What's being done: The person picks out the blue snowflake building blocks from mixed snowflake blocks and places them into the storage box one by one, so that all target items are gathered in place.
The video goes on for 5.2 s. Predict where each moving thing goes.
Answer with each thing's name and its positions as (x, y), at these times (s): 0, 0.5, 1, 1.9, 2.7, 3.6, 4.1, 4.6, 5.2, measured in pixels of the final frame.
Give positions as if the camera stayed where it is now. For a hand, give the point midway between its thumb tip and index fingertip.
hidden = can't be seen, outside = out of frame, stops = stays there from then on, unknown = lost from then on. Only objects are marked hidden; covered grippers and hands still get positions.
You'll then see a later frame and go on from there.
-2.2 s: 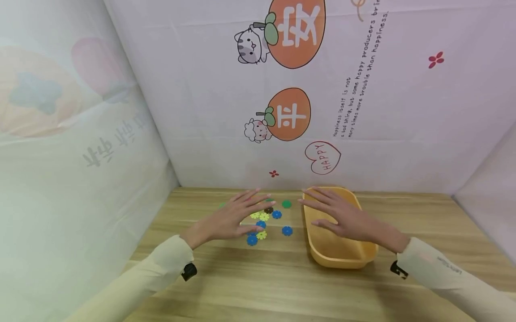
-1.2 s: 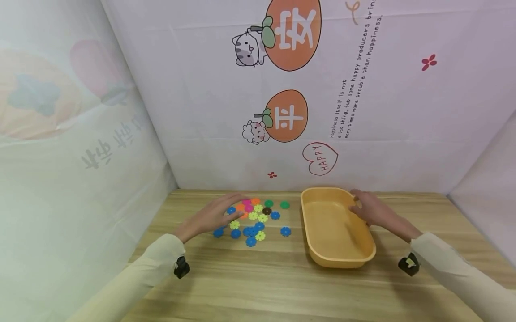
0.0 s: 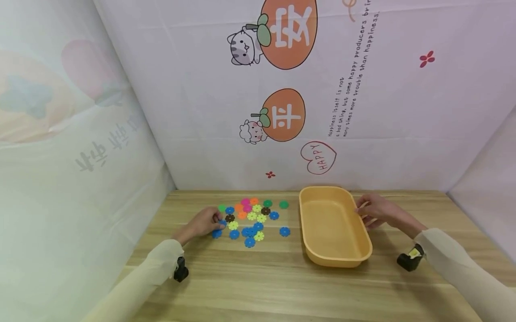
orange plastic storage box: (335, 227) (334, 228) (334, 227) (322, 229) (316, 231) (315, 230) (315, 232) (316, 230) (320, 228)
blue snowflake block: (223, 224) (220, 220) (243, 204) (283, 197) (302, 207) (298, 215) (301, 212) stops
left hand: (227, 224) (226, 216) (247, 201) (285, 196) (307, 205) (306, 207) (308, 196) (289, 190) (281, 201)
right hand: (361, 211) (361, 212) (360, 212) (349, 213) (342, 215) (342, 215) (343, 215) (345, 215) (348, 213)

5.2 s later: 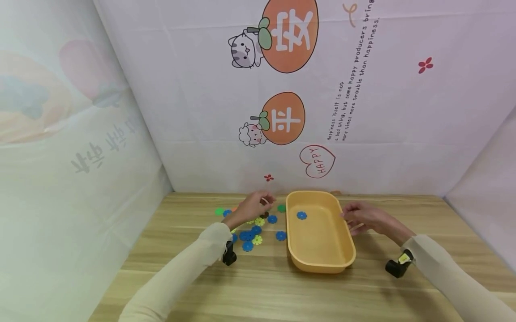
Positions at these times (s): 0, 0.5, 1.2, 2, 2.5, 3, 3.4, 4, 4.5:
blue snowflake block: (272, 219) (272, 219) (275, 220) (273, 218) (276, 210) (279, 203) (285, 202) (305, 209) (312, 212)
left hand: (280, 204) (281, 213) (281, 221) (279, 217) (281, 208) (281, 200) (289, 199) (309, 206) (315, 210)

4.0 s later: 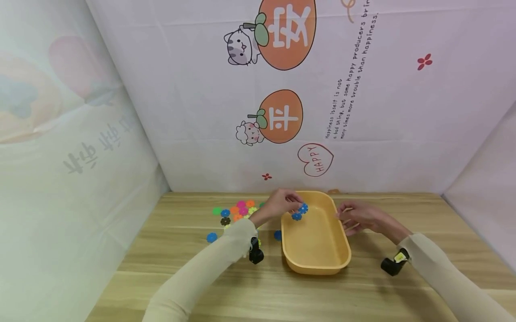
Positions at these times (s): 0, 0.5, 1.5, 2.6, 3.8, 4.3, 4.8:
left hand: (307, 205) (313, 209) (312, 209) (300, 190) (280, 214) (285, 230) (284, 237)

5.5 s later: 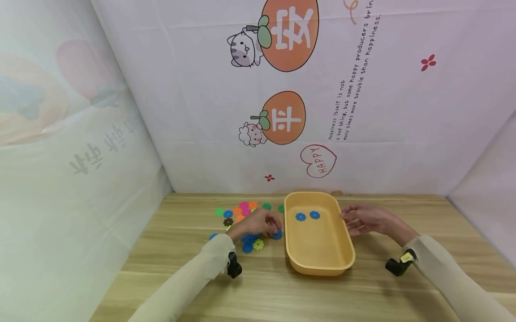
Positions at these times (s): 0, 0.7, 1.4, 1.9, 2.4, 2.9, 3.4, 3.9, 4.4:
blue snowflake block: (277, 233) (279, 216) (293, 204) (306, 219) (304, 226) stops
left hand: (284, 230) (282, 213) (297, 201) (312, 214) (310, 221) (309, 221) (314, 217) (294, 194) (274, 203)

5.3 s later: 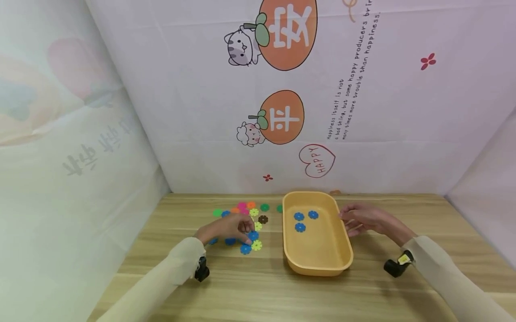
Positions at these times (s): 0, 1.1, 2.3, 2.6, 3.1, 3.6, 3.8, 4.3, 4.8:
blue snowflake block: (248, 240) (247, 240) (263, 217) (272, 212) (292, 214) (311, 221) (313, 224) (314, 226) (314, 230)
left hand: (258, 237) (255, 237) (266, 212) (275, 210) (300, 212) (316, 218) stops

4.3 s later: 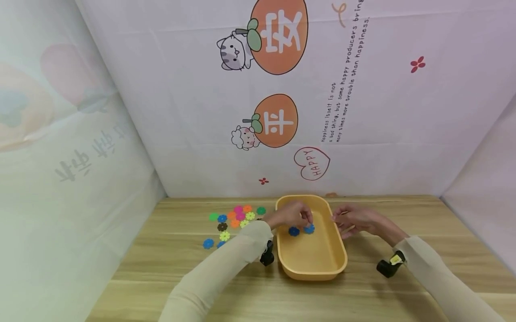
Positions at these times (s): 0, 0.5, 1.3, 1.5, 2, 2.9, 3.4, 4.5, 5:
left hand: (314, 225) (314, 224) (314, 227) (315, 223) (303, 203) (258, 215) (228, 216) (227, 218) (228, 211)

